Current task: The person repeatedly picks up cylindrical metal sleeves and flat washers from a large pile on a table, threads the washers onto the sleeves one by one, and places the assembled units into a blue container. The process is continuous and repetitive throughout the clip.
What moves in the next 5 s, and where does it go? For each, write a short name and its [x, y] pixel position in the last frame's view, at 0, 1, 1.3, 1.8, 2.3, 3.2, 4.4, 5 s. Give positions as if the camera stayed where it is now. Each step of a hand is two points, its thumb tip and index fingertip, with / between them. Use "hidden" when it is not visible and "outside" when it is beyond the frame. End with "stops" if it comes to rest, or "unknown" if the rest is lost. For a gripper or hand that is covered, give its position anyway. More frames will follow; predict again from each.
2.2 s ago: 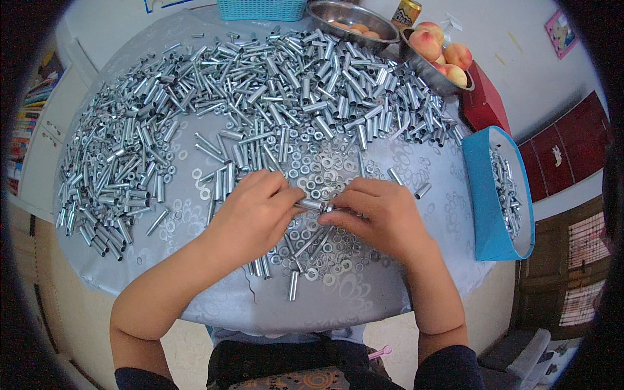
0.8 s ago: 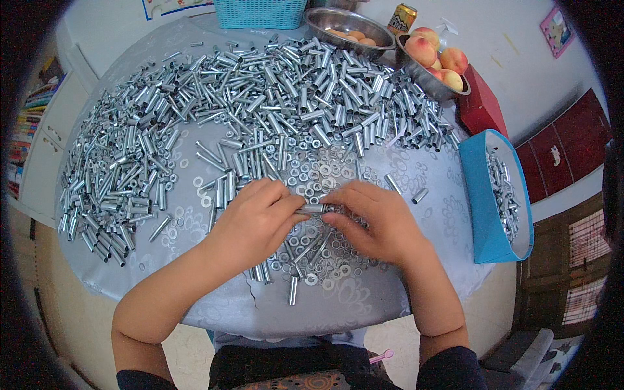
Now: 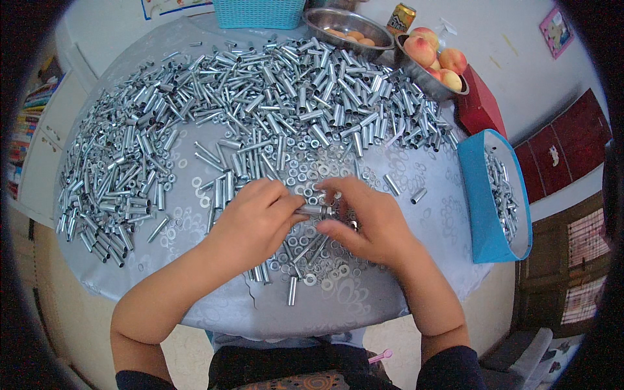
assembled sleeve anchor bolt: [313, 210] [311, 212] [307, 205] [307, 206] [311, 191] hidden hidden hidden
left hand: [293, 221]/[298, 204] [288, 222]/[300, 203] [285, 216]/[297, 195] [285, 214]/[295, 196] [291, 215]/[299, 179] [263, 186]/[278, 157] [294, 203]/[307, 185] [255, 180]/[277, 157]
right hand: [317, 220]/[328, 207] [328, 217]/[333, 212] [320, 218]/[328, 212] [313, 219]/[330, 219] [329, 192]/[326, 192] [331, 217]/[328, 204] [325, 212]/[319, 189] [355, 186]/[352, 165]

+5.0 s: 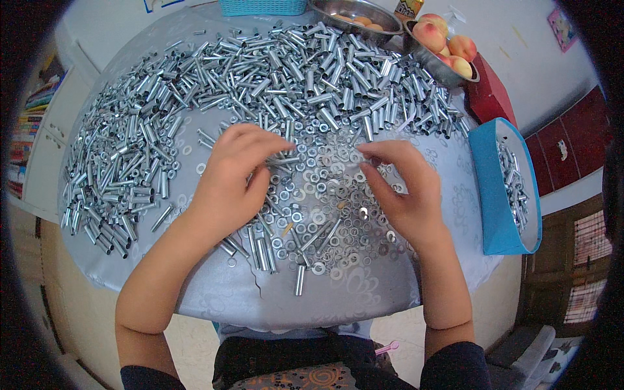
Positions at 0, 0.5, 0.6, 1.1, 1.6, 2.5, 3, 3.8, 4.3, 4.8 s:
cylindrical metal sleeve: hidden hidden hidden hidden [230, 154] [308, 211] [309, 209] [304, 184] [306, 179] [310, 189]
threaded steel bolt: hidden hidden hidden hidden hidden [342, 188] [337, 193] [341, 178] [331, 181] [330, 193]
left hand: [262, 165]/[284, 141] [247, 168]/[271, 145] [244, 164]/[268, 143] [221, 147]/[241, 129] [218, 166]/[234, 145] [316, 232]/[311, 210] [316, 231]/[307, 211] [313, 198]/[314, 175] [297, 169]/[302, 170] [303, 179]/[305, 177]
right hand: [366, 171]/[363, 148] [354, 184]/[346, 163] [351, 188]/[341, 167] [347, 193]/[338, 173] [349, 189]/[341, 169] [354, 193]/[362, 171] [348, 207]/[354, 190] [355, 195]/[350, 174] [348, 193]/[344, 179] [345, 198]/[343, 187]

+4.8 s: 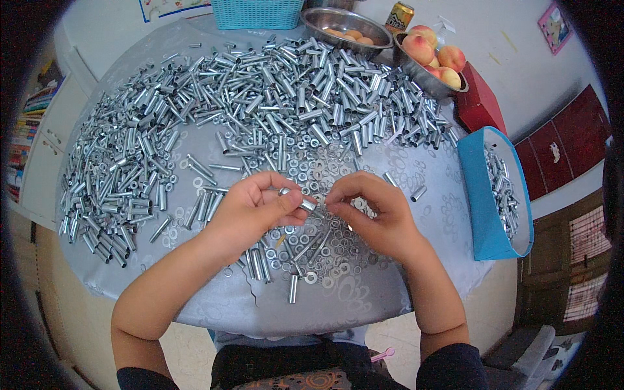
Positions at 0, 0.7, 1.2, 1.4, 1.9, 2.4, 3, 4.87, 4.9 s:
cylindrical metal sleeve: [301, 202] [301, 201] [300, 198] [306, 201] [313, 211] [313, 208] hidden [284, 218] [282, 217]
left hand: [295, 192]/[297, 191] [290, 191]/[295, 189] [288, 185]/[296, 186] [290, 190]/[299, 194] [300, 203]/[305, 210] [295, 197]/[302, 207] [310, 219]/[312, 194] [306, 231]/[307, 209] [305, 230]/[307, 208]
right hand: [335, 210]/[333, 200] [331, 212]/[328, 201] [324, 218]/[324, 199] [328, 213]/[337, 194] [327, 220]/[332, 200] [331, 217]/[337, 196] [319, 221]/[316, 207] [317, 233]/[311, 220] [318, 233]/[312, 219]

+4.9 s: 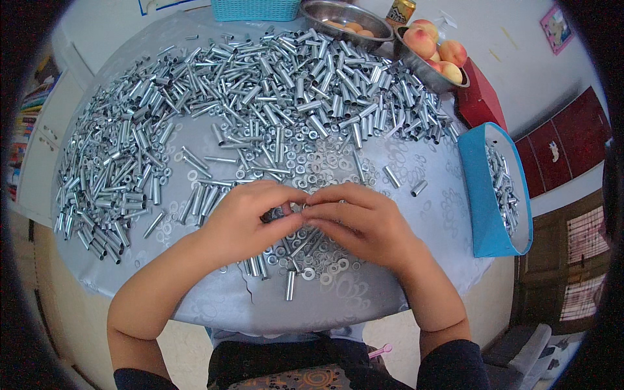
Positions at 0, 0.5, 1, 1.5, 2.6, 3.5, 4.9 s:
left hand: [303, 225]/[304, 202] [299, 225]/[302, 200] [298, 228]/[293, 206] [301, 228]/[291, 208] [303, 230]/[289, 211] [304, 230]/[286, 214] [302, 225]/[282, 213]
right hand: [316, 228]/[310, 213] [317, 235]/[305, 220] [329, 204]/[327, 186] [325, 205]/[318, 182] [317, 215]/[313, 195] [328, 246]/[317, 199] [338, 216]/[318, 194]

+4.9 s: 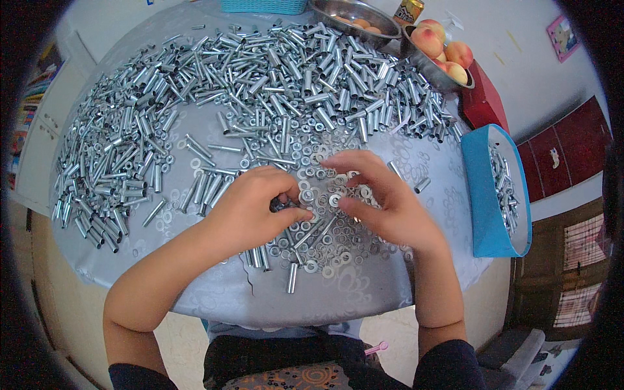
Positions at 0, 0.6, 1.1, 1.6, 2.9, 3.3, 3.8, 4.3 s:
cylindrical metal sleeve: [284, 203] [287, 200] [285, 198] [297, 194] [304, 224] [321, 218] [332, 226] [314, 204]
left hand: [305, 217]/[286, 205] [305, 216]/[286, 203] [303, 212]/[288, 201] [305, 199]/[299, 187] [298, 211]/[278, 221] [326, 196]/[307, 232] [329, 197]/[303, 225] [312, 182]/[283, 208]
right hand: [343, 209]/[323, 186] [338, 207]/[319, 177] [304, 208]/[307, 188] [309, 192]/[321, 182] [302, 202]/[296, 236] [326, 214]/[338, 211] [336, 204]/[329, 227] [313, 204]/[319, 205]

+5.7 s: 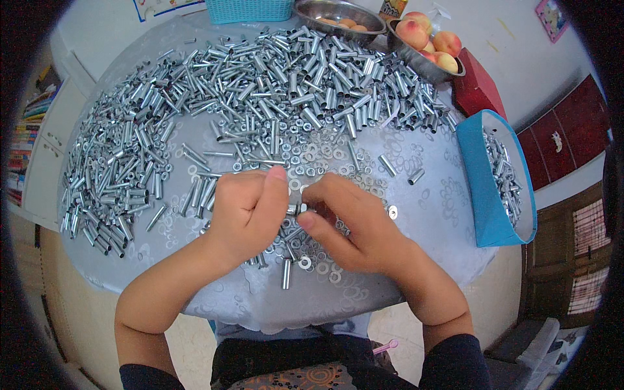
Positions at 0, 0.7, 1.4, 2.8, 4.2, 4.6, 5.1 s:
threaded steel bolt: [353, 156] [353, 156] [353, 156] [353, 156] [341, 171] [345, 169] [342, 175]
left hand: [281, 170]/[269, 209] [283, 177]/[274, 209] [287, 185]/[271, 207] [302, 201]/[302, 184] [247, 149]/[251, 136] [235, 164]/[233, 152] [245, 261]/[257, 242]
right hand: [302, 223]/[301, 203] [296, 221]/[309, 223] [297, 198]/[311, 237] [473, 114]/[444, 104] [345, 175]/[338, 163] [343, 177]/[341, 162] [338, 183]/[338, 163]

